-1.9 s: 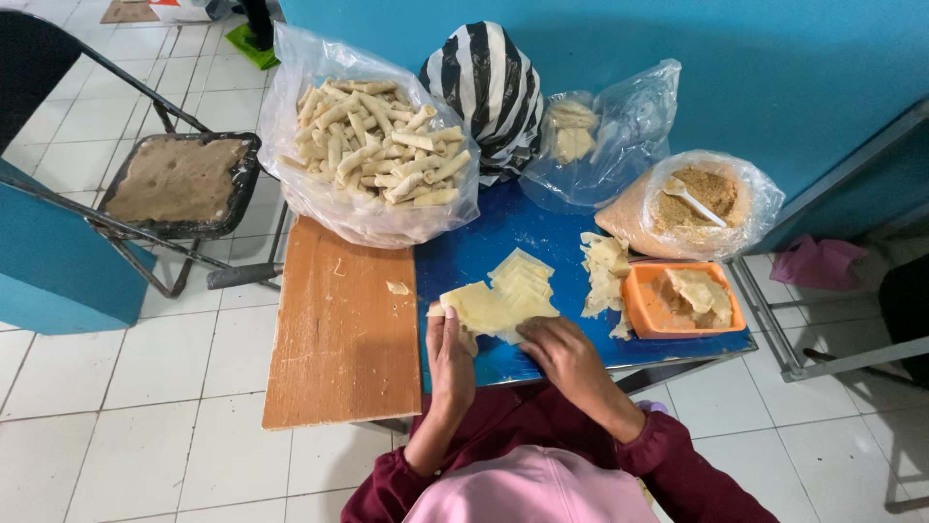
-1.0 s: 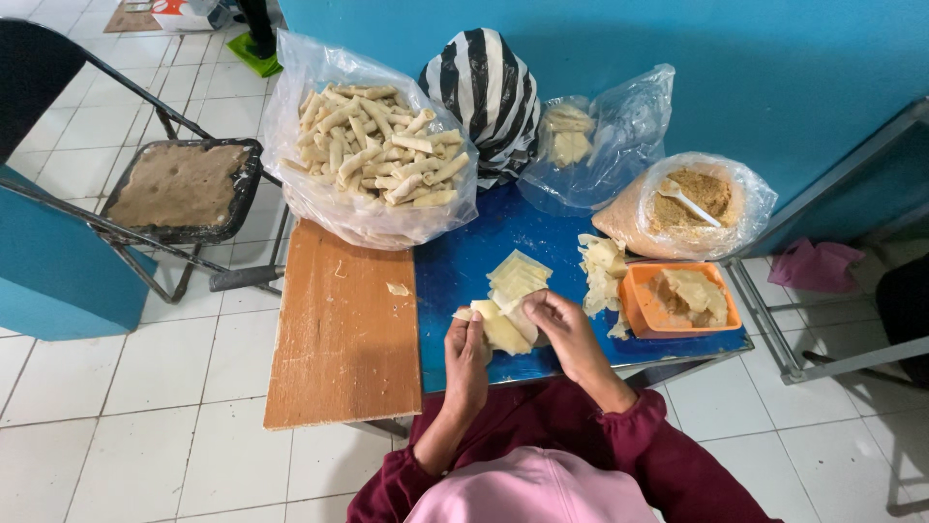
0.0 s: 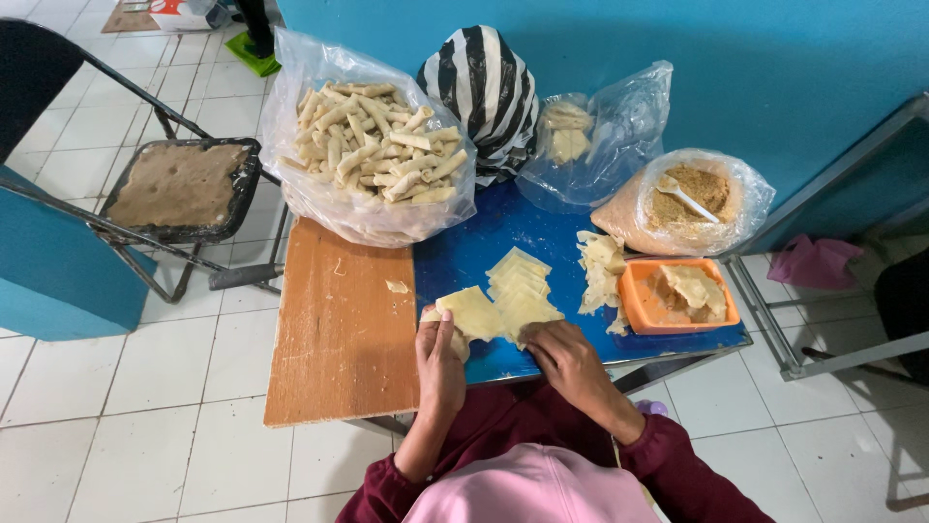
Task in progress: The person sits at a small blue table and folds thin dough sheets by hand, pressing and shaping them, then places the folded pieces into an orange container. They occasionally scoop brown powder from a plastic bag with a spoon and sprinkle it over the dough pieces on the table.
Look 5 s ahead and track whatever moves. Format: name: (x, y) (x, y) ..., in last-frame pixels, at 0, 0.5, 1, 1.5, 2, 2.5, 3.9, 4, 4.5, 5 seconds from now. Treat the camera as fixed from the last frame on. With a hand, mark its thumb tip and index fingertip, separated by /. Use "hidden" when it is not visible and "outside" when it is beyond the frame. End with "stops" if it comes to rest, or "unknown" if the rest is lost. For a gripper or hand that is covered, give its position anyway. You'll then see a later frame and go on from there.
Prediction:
stack of thin dough sheets: (469, 312) (484, 320) (489, 320) (481, 322) (431, 315) (483, 303) (381, 332) stops
thin square dough sheet: hidden (495, 305) (505, 309) (541, 299) (527, 328) hidden hidden hidden hidden hidden
thin pale dough sheet: hidden hidden hidden hidden hidden hidden (460, 330) (460, 329) (477, 345) (505, 320)
left hand: (445, 310)/(459, 303) (481, 313)/(488, 307) (507, 323)/(502, 308) (470, 319)/(465, 307) (411, 318)/(406, 305) (457, 307)/(471, 294) (460, 328)/(457, 325) (460, 327)/(462, 324) (474, 337)/(475, 328) (473, 311)/(493, 303)
right hand: (530, 348)/(526, 338) (506, 326)/(511, 313) (525, 322)/(520, 324) (567, 292)/(568, 288) (532, 352)/(529, 342) (509, 325)/(514, 313) (539, 336)/(546, 336) (542, 335)/(546, 335) (544, 328)/(540, 312) (518, 325)/(524, 306)

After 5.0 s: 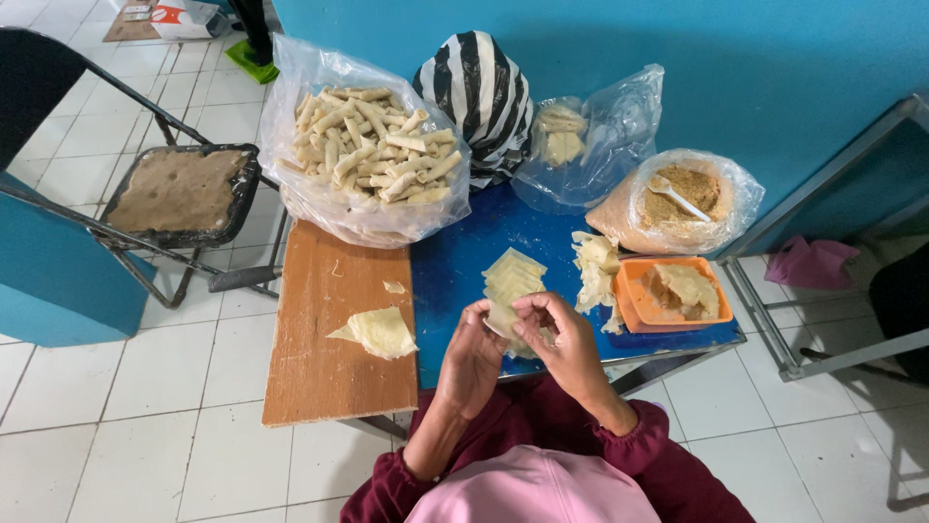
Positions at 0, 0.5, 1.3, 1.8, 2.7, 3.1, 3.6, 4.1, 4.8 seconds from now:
left hand: (470, 312)/(491, 304) (514, 328)/(516, 319) (514, 329)/(517, 323) (515, 335)/(518, 332) (517, 334)/(518, 327) (515, 332)/(517, 328) (503, 330)/(507, 319) (511, 327)/(498, 328) (508, 340)/(507, 330)
right hand: (515, 326)/(520, 307) (525, 319)/(532, 312) (530, 328)/(529, 318) stops

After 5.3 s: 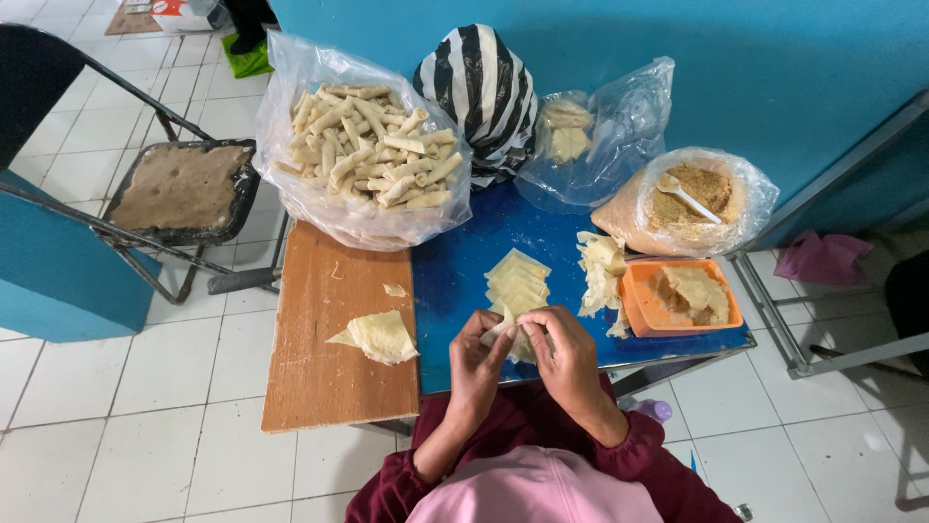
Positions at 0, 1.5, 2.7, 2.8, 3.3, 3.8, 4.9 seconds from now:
thin pale dough sheet: (505, 327) (515, 337) (511, 334) (514, 333) (519, 332) (523, 337) (535, 347)
left hand: (514, 329)/(506, 334) (502, 330)/(508, 334) (514, 321)/(507, 324) (510, 320)/(505, 321) (512, 320)/(505, 316) (498, 332)/(503, 329) (521, 381)/(522, 357)
right hand: (524, 323)/(527, 319) (527, 318)/(523, 327) (535, 359)/(538, 353) (540, 355)/(547, 347) (528, 326)/(531, 325) (540, 336)/(540, 328) (598, 347)/(591, 333)

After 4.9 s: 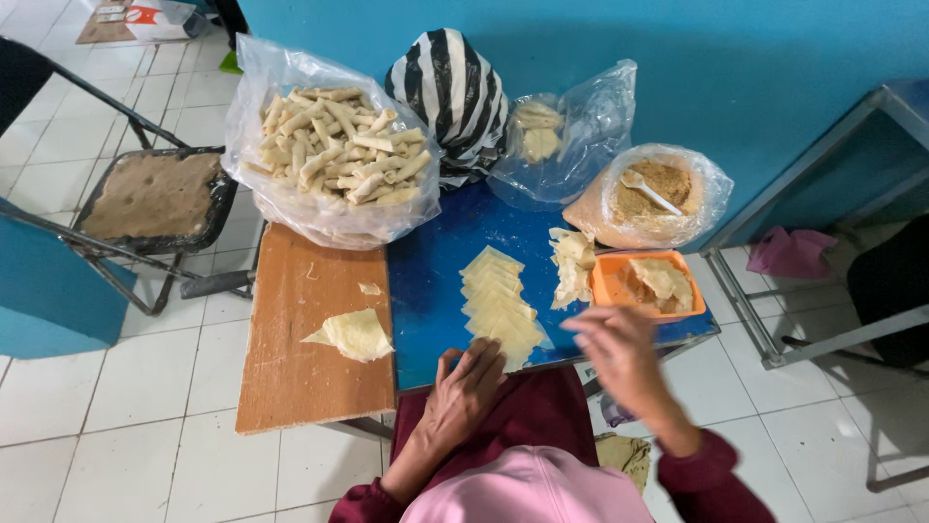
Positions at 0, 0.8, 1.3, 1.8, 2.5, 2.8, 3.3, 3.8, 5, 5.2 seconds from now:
left hand: (502, 378)/(502, 354) (504, 377)/(501, 356) (625, 336)/(599, 242) (651, 319)/(606, 238) (551, 335)/(550, 312) (505, 367)/(501, 340) (508, 369)/(503, 344) (497, 343)/(491, 317) (498, 342)/(480, 301) (500, 341)/(481, 300)
right hand: (575, 342)/(568, 328) (621, 340)/(635, 281) (649, 312)/(635, 277) (654, 314)/(648, 303) (607, 321)/(580, 290) (541, 339)/(504, 314) (558, 323)/(517, 303) (550, 334)/(502, 312) (532, 292)/(490, 272) (534, 286)/(495, 260)

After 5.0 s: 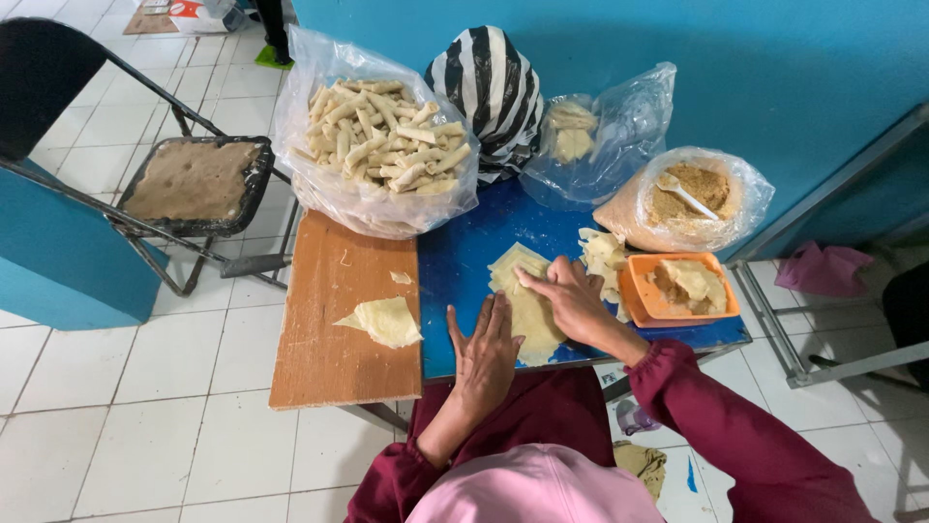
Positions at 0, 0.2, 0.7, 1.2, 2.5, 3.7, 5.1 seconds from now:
white plastic spoon: (685, 195) (685, 195) (685, 195) (685, 195) (685, 195) (682, 193) (577, 309)
left hand: (519, 341)/(503, 298) (521, 340)/(504, 298) (523, 341)/(507, 304) (531, 327)/(509, 307) (531, 323)/(509, 305) (517, 349)/(500, 310) (510, 356)/(501, 333)
right hand: (555, 293)/(514, 271) (557, 287)/(520, 259) (558, 306)/(511, 283) (564, 275)/(512, 256) (558, 254)/(520, 229) (703, 202)/(693, 185) (613, 324)/(600, 310)

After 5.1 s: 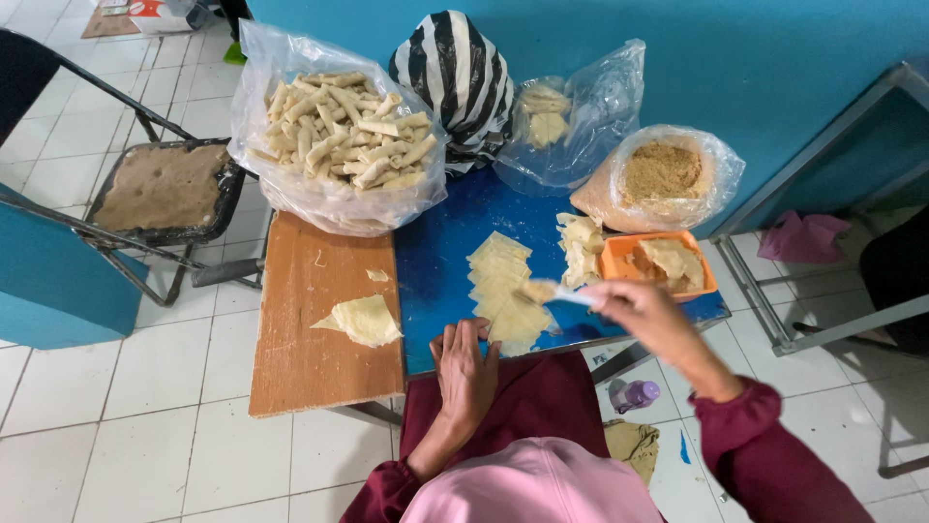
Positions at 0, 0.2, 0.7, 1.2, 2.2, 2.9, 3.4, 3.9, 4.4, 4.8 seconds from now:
white plastic spoon: (562, 293) (540, 329) (528, 336) (666, 204) (661, 178) stops
left hand: (498, 345)/(487, 323) (496, 346)/(487, 325) (497, 345)/(493, 323) (511, 359)/(498, 332) (499, 339)/(496, 329) (509, 356)/(509, 346) (497, 334)/(505, 332) (502, 325)/(503, 325) (496, 325)/(501, 326) (492, 336)/(499, 318)
right hand: (599, 306)/(585, 293) (568, 333)/(557, 323) (570, 364)/(551, 342) (700, 238)/(700, 228) (540, 363)/(542, 336) (525, 338)/(529, 333) (520, 339)/(517, 328) (517, 337)/(517, 330) (516, 337)/(516, 326) (514, 330)/(514, 322)

